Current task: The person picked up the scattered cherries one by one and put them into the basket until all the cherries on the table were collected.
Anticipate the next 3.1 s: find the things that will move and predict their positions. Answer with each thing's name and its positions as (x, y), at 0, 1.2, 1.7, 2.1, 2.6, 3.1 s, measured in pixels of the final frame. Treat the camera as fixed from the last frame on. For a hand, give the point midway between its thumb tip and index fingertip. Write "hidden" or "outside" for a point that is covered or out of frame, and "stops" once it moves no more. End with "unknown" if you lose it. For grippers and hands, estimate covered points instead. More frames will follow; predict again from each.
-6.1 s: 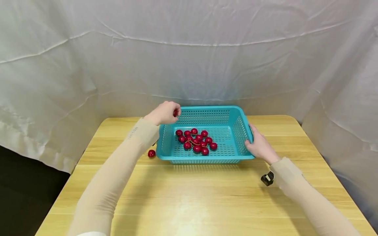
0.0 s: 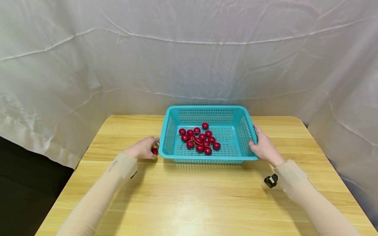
red cherry: (155, 151) (144, 153) (140, 146) (135, 137) (142, 118) (169, 109)
left hand: (161, 151) (145, 156) (141, 151) (137, 142) (145, 123) (171, 114)

